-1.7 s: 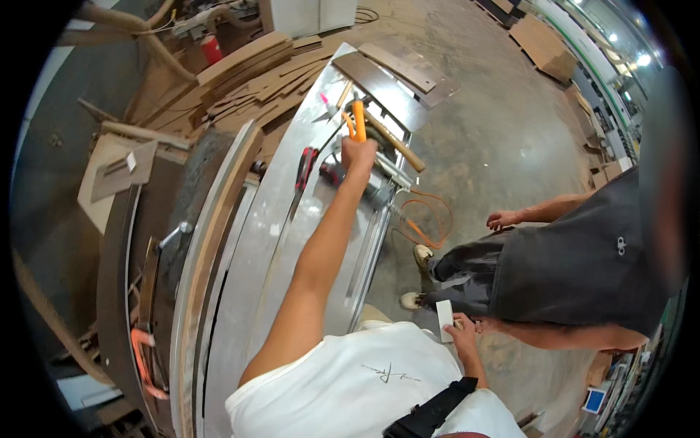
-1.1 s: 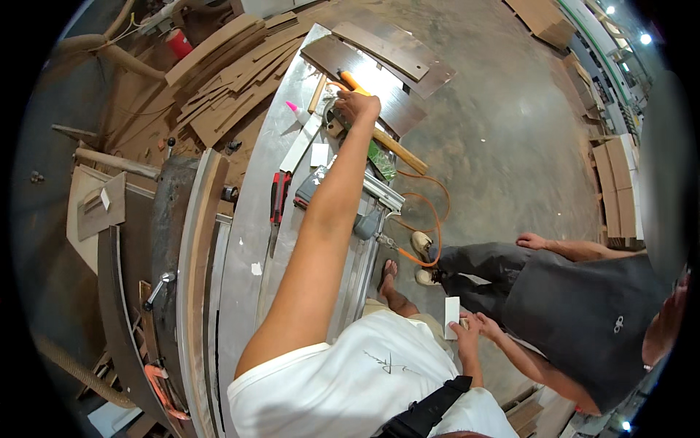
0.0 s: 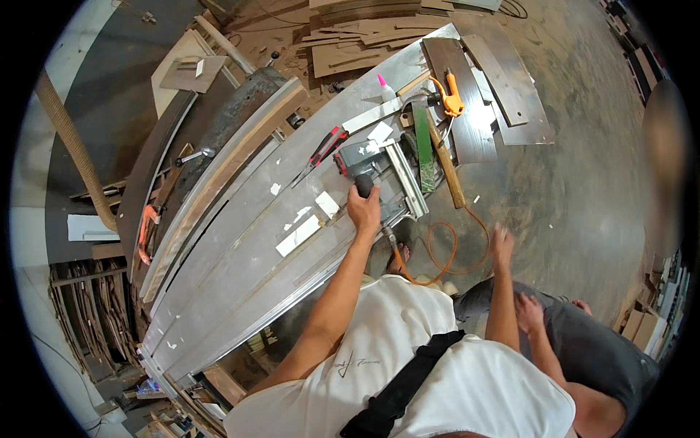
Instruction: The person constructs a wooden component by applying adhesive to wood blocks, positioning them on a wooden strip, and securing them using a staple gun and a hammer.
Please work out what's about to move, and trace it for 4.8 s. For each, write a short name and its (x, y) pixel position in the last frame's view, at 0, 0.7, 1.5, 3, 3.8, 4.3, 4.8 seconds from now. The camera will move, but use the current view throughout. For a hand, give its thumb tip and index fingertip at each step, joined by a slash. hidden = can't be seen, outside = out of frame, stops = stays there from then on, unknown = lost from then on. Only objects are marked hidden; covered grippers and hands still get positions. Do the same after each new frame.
grey pneumatic staple gun: (366, 164) (370, 150) stops
long white wooden strip: (372, 115) (361, 116) (299, 110) (254, 338) (247, 323) (246, 320) (257, 305)
metal sliding saw table: (257, 252) (257, 252) (257, 252) (257, 252) (207, 308) (216, 295) (226, 286)
left hand: (378, 184)/(365, 189) (333, 134)/(320, 116) (286, 160)/(317, 151) (252, 386)/(245, 386) (242, 391)/(241, 393) (246, 390)/(243, 394) (250, 388)/(245, 393)
right hand: (498, 224)/(497, 234) (451, 315)/(450, 319) (462, 287)/(460, 288) (250, 363)/(251, 358) (242, 346)/(237, 338) (244, 341)/(240, 335) (256, 328)/(251, 318)

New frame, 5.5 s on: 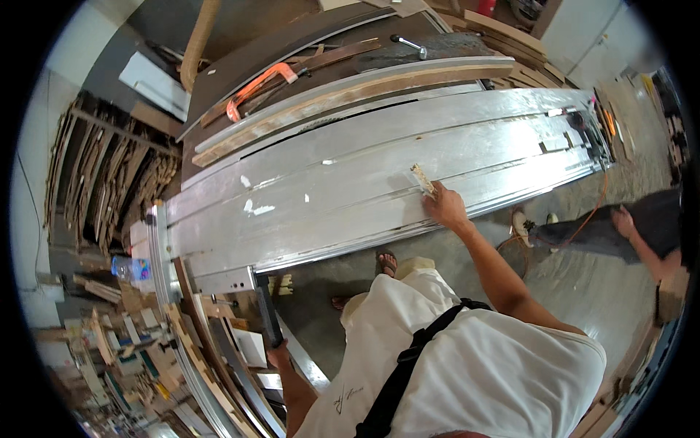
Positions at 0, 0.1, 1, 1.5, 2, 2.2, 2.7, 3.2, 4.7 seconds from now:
long white wooden strip: (423, 181) (427, 178) (474, 148) (486, 148) (423, 146) (363, 170) (346, 177) (305, 179) hidden
metal sliding saw table: (361, 181) (358, 182) (372, 164) (374, 169) (366, 175) (358, 175) (353, 183) (328, 174) (355, 138)
left hand: (287, 340)/(269, 345) (293, 340)/(278, 346) (328, 337)/(317, 350) (335, 334)/(326, 348) (336, 335)/(331, 351) (336, 333)/(332, 352) (330, 336)/(341, 350) (334, 332)/(347, 347) (329, 325)/(331, 344)
right hand: (426, 198)/(432, 189) (432, 196)/(437, 185) (474, 162)/(478, 158) (484, 160)/(490, 160) (424, 163)/(427, 151) (366, 176)/(373, 174) (348, 180)/(358, 179) (312, 184)/(318, 178) (384, 272)/(378, 269)

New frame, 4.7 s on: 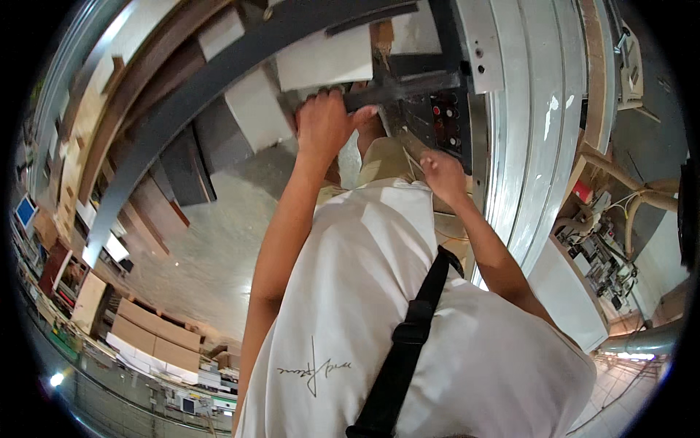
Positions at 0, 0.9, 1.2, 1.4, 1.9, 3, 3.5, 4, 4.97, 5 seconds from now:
metal sliding saw table: (530, 120) (530, 101) (533, 108) (556, 96) (555, 60) (544, 46) stops
left hand: (376, 110)/(335, 106) (368, 119)/(333, 105) (371, 116)/(349, 105) (459, 37)/(458, 26) unknown
right hand: (430, 164)/(430, 153) (423, 143)/(427, 141) (457, 128)/(456, 116) (527, 89)/(541, 84) (514, 92)/(531, 86) (511, 95)/(528, 87) stops

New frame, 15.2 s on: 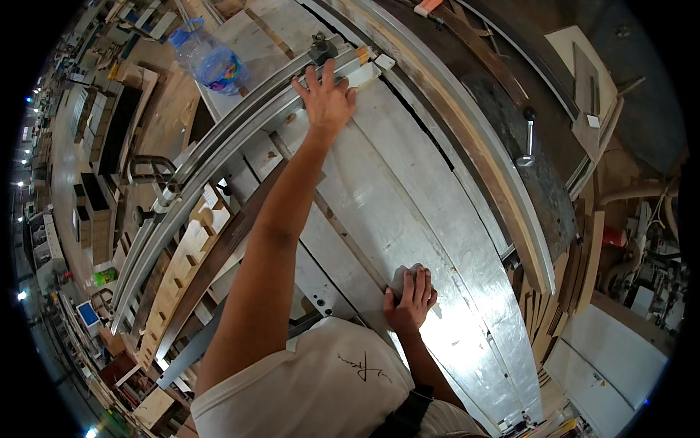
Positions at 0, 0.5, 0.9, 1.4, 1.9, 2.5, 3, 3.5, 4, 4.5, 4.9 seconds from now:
long white wooden strip: (360, 77) (360, 76) (359, 77) (355, 79) (367, 73) (372, 71) stops

